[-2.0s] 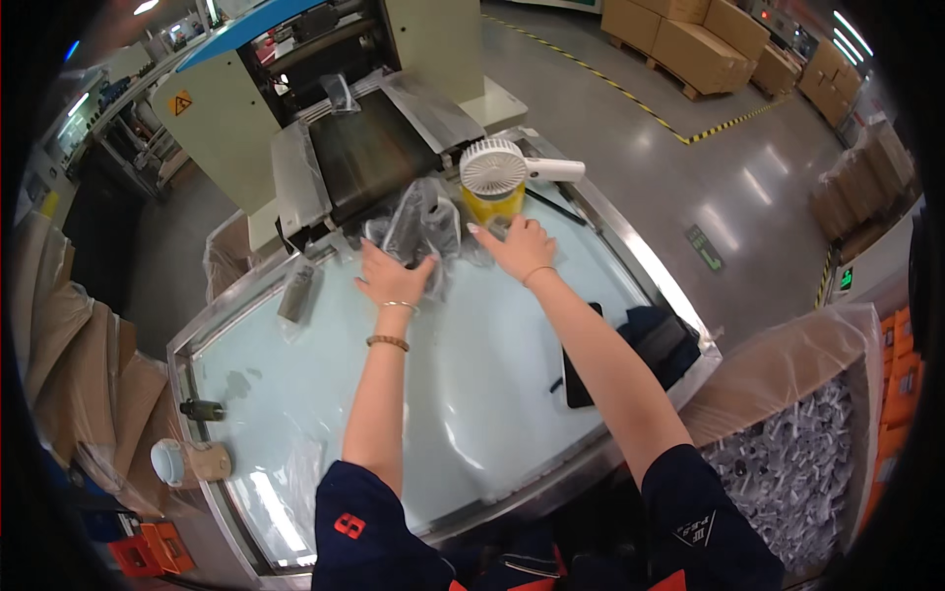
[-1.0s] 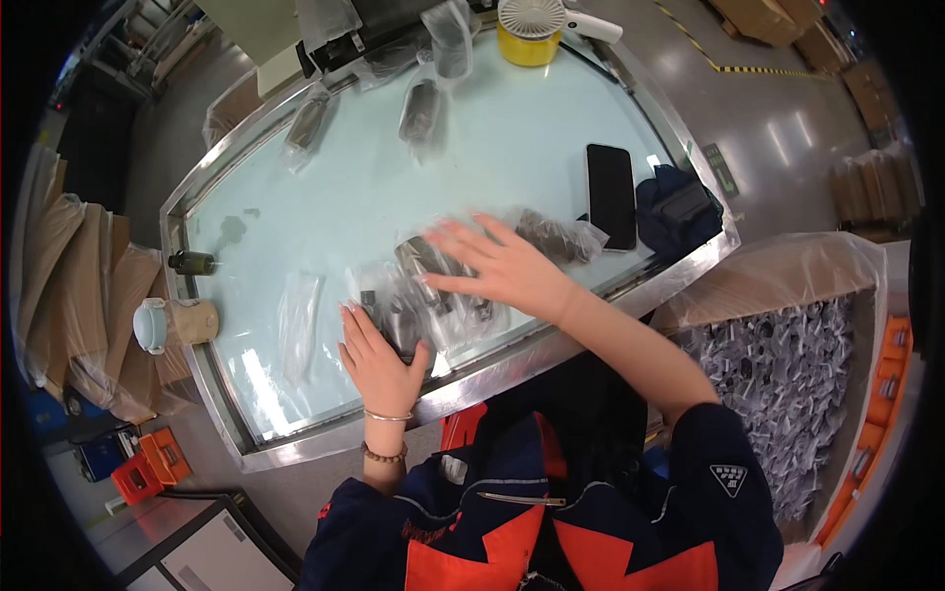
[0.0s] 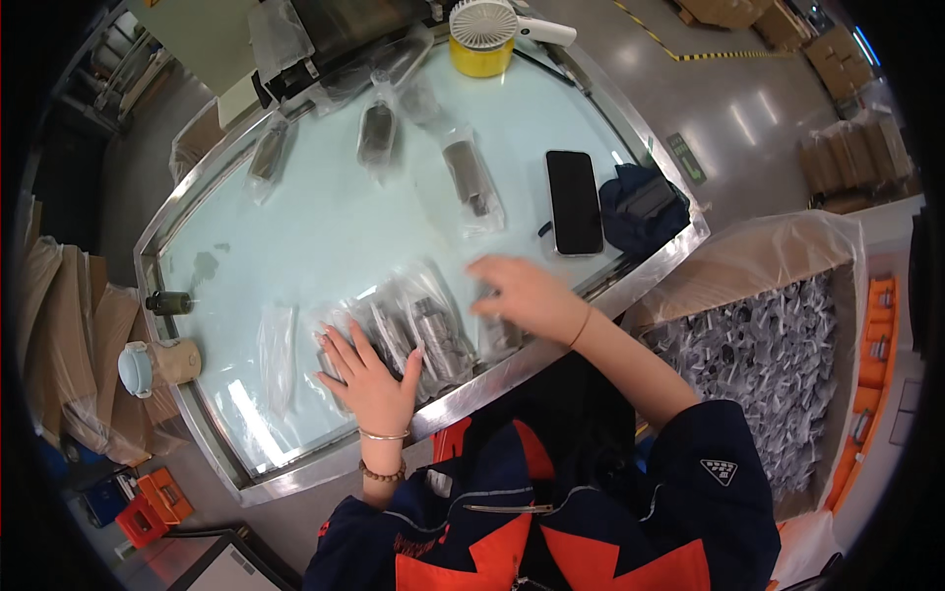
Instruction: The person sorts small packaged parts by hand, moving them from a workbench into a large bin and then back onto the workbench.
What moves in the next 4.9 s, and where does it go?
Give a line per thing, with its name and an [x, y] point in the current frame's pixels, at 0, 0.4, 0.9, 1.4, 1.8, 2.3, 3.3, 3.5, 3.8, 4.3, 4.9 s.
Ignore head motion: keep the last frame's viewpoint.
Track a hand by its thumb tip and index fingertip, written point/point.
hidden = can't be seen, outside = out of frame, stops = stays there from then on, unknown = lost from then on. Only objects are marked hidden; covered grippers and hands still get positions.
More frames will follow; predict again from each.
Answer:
bunch of bagged dark bottles: [406, 334] [417, 337] [417, 337] [417, 337] [414, 333] [441, 320] [432, 305] [439, 292] [448, 277] [697, 405] [698, 473]
dark bottle in clear bag: [376, 133] [376, 133] [305, 176] [312, 369] [328, 342] hidden hidden hidden hidden hidden hidden
dark bottle in clear bag: [468, 176] [502, 158] [509, 257] [509, 285] [491, 279] hidden hidden hidden hidden hidden hidden
left hand: [413, 354]/[345, 324] [365, 197]/[336, 166] [312, 193]/[288, 158] [332, 382]/[283, 362] [365, 372]/[305, 327] [409, 355]/[373, 309] [316, 319]/[349, 293] [325, 313]/[364, 280] [344, 295]/[380, 261] [619, 380]/[638, 360] [702, 431]/[699, 447]
right hand: [498, 301]/[479, 288] [493, 197]/[481, 185] [482, 241]/[507, 219] [487, 280]/[507, 236] [480, 326]/[494, 242] [499, 310]/[506, 254] [503, 276]/[490, 278] [514, 285]/[483, 262] [525, 309]/[490, 245] [693, 489]/[702, 437] [700, 508]/[695, 491]

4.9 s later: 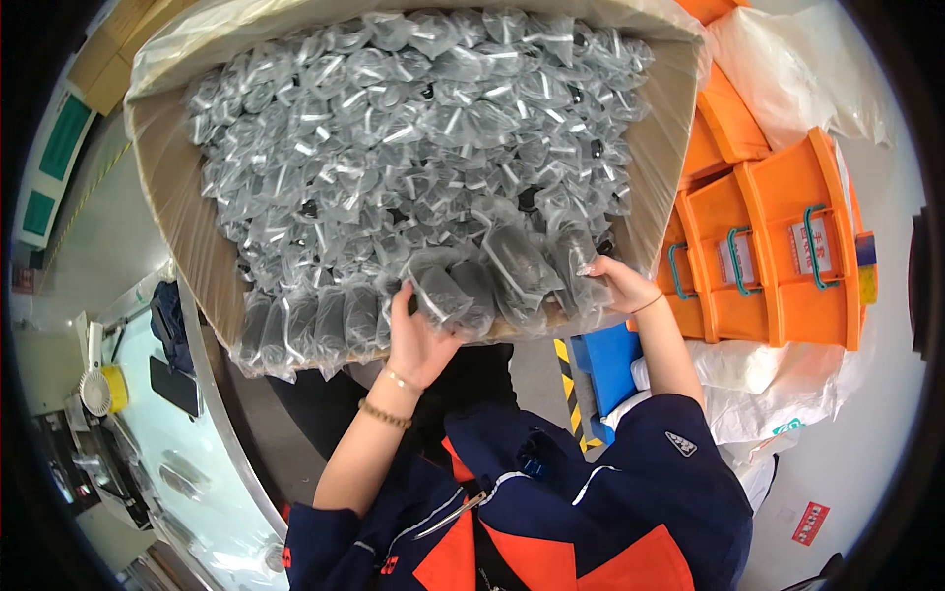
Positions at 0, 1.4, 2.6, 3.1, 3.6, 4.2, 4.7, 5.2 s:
bunch of bagged dark bottles: [505, 278] [511, 299] hidden [481, 299] [481, 299] hidden hidden hidden
dark bottle in clear bag: [182, 477] [182, 477] [182, 477] [182, 477] [182, 477] [182, 477] [208, 499] [270, 512]
dark bottle in clear bag: hidden hidden [274, 551] [368, 379] [589, 284] hidden hidden hidden
left hand: [412, 283]/[456, 274] [522, 328]/[511, 278] [268, 539]/[259, 550] [356, 431]/[296, 369] outside [112, 471]/[96, 453] [203, 496]/[192, 509] [280, 528]/[250, 512]
right hand: [587, 270]/[563, 260] [570, 284]/[580, 269] [333, 434]/[301, 426] [425, 396]/[412, 346] [610, 277]/[605, 265] [362, 191]/[361, 129] [163, 490]/[142, 489] [246, 471]/[211, 457]

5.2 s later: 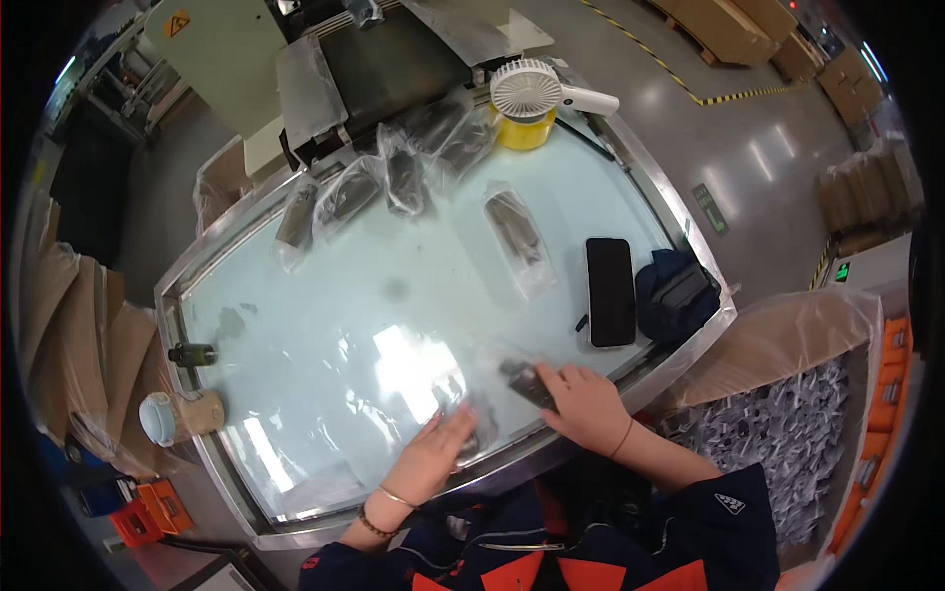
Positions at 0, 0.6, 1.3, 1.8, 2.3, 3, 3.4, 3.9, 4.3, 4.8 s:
bunch of bagged dark bottles: [495, 402] [480, 425] [450, 425] [472, 410] [469, 425] [483, 399] [476, 400] [466, 414] [652, 444] [731, 551]
dark bottle in clear bag: [297, 217] [297, 217] [297, 217] [289, 201] [300, 349] [383, 388] hidden hidden hidden hidden
dark bottle in clear bag: [515, 229] [497, 234] [489, 356] [531, 362] [529, 362] [529, 362] hidden hidden hidden hidden
left hand: [464, 454]/[465, 410] [419, 194]/[395, 162] [441, 449]/[382, 414] [341, 221]/[303, 181] [346, 365]/[307, 337] [434, 431]/[382, 385] [424, 428]/[388, 369] [356, 441]/[381, 413] [466, 407]/[526, 373] [738, 494]/[738, 507]
right hand: [546, 416]/[545, 359] [511, 257]/[499, 229] [494, 411]/[465, 385] [540, 432]/[529, 394] [400, 377]/[377, 364] [573, 385]/[599, 353] [511, 371]/[543, 298] [538, 387]/[512, 385] [717, 471]/[708, 463] [726, 584]/[728, 566]

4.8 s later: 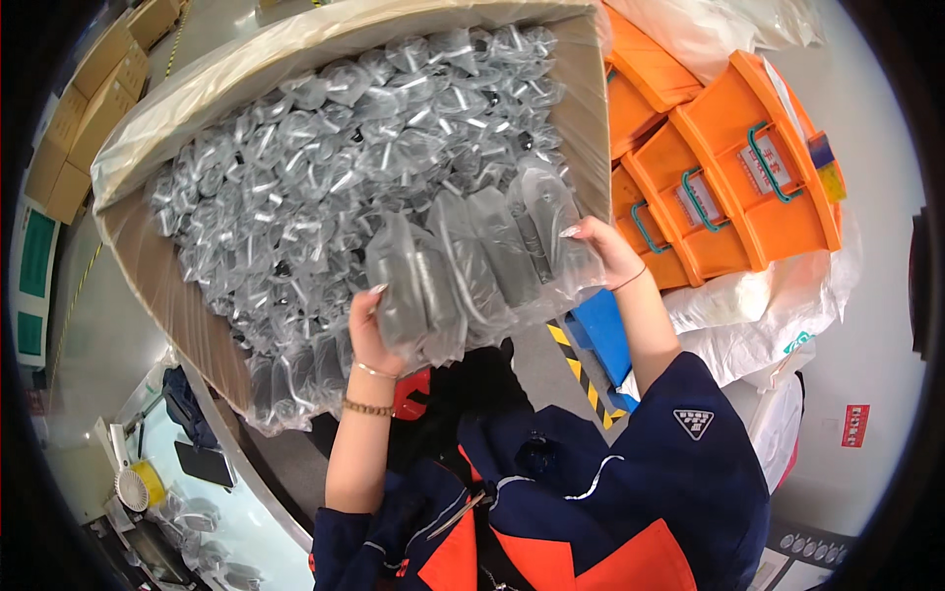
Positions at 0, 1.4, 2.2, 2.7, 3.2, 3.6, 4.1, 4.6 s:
bunch of bagged dark bottles: [480, 263] [499, 281] hidden hidden hidden hidden hidden hidden
bunch of bagged dark bottles: hidden hidden hidden [204, 554] outside outside stops
left hand: [362, 291]/[393, 272] [458, 273]/[419, 268] [196, 476]/[186, 462] [196, 536]/[200, 550] [300, 585]/outside [316, 586]/outside [347, 580]/[315, 590] [342, 580]/outside
right hand: [573, 230]/[541, 223] [538, 230]/[546, 223] [529, 200]/[509, 205] [222, 351]/[215, 344] [233, 524]/[211, 528] [267, 557]/[243, 561] [257, 542]/[238, 544] [207, 524]/[198, 538]

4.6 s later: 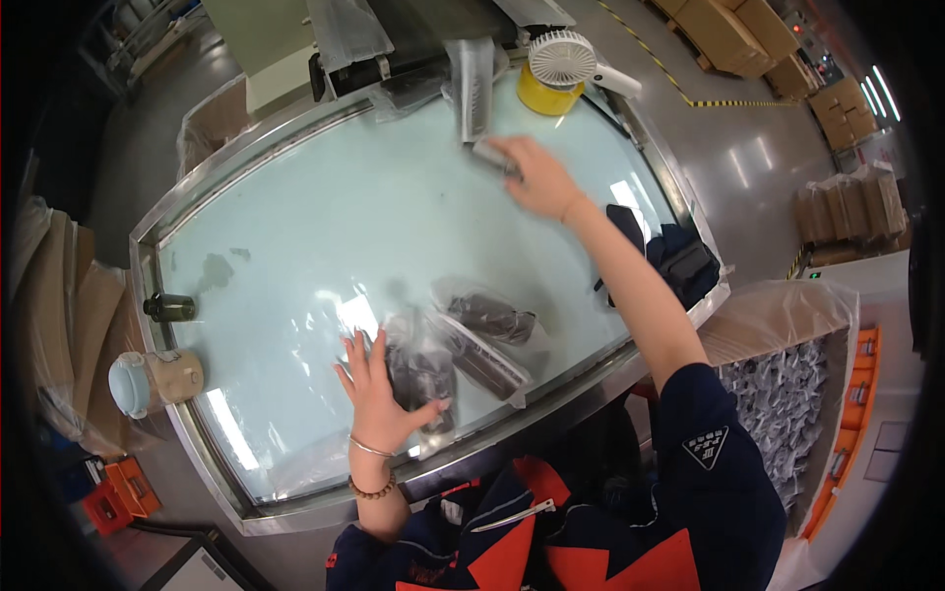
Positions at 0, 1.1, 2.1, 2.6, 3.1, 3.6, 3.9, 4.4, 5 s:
bunch of bagged dark bottles: [450, 359] [532, 402] [723, 466] [716, 456] [717, 432] [712, 424] stops
left hand: [441, 407]/[378, 332] [368, 426]/[411, 374] [727, 414]/[711, 400] [695, 429]/[685, 399] [723, 436]/[725, 420] [471, 327]/[467, 355] [472, 310]/[466, 342] [499, 334]/[474, 311] [526, 336]/[494, 290]
right hand: [512, 181]/[490, 146] [572, 395]/[538, 385] [711, 481]/[713, 479] [702, 477]/[712, 459] [692, 455]/[713, 434] [735, 403]/[767, 377] [551, 263]/[583, 210] [532, 231]/[522, 195] [422, 223]/[428, 184]

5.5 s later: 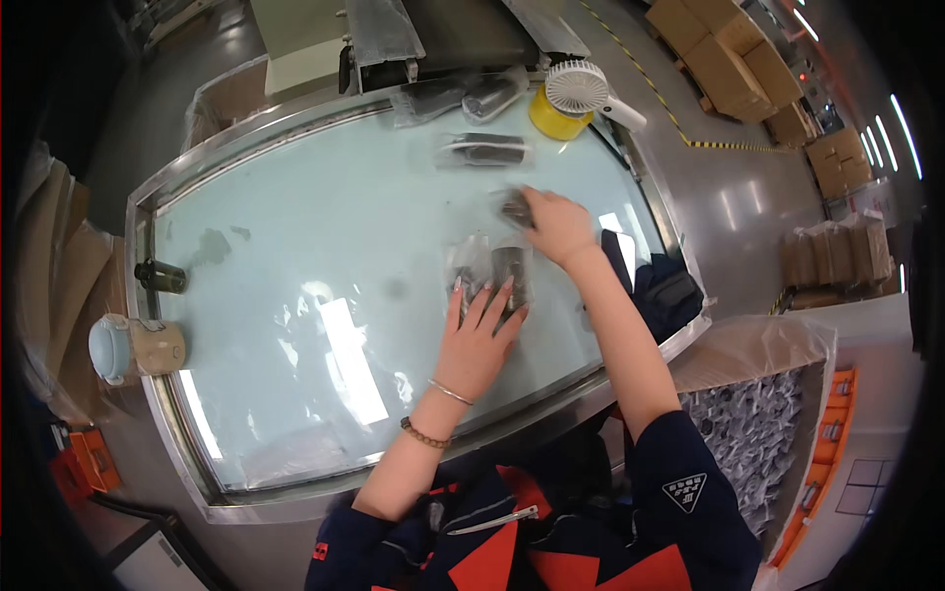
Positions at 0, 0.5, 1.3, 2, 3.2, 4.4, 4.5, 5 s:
bunch of bagged dark bottles: [487, 281] [475, 288] [414, 293] [452, 296] [458, 285] [648, 390] [689, 408] [710, 416]
left hand: [507, 341]/[525, 310] [474, 323]/[471, 274] [445, 298]/[422, 260] [447, 302]/[420, 261] [429, 308]/[375, 247] [582, 369]/[602, 333] [651, 386]/[662, 358] [718, 396]/[707, 400]
right hand: [530, 226]/[524, 189] [517, 292]/[504, 248] [477, 232]/[492, 197] [516, 269]/[493, 251] [484, 326]/[533, 257] [669, 463]/[675, 395] [692, 475]/[701, 418] [702, 447]/[705, 427]

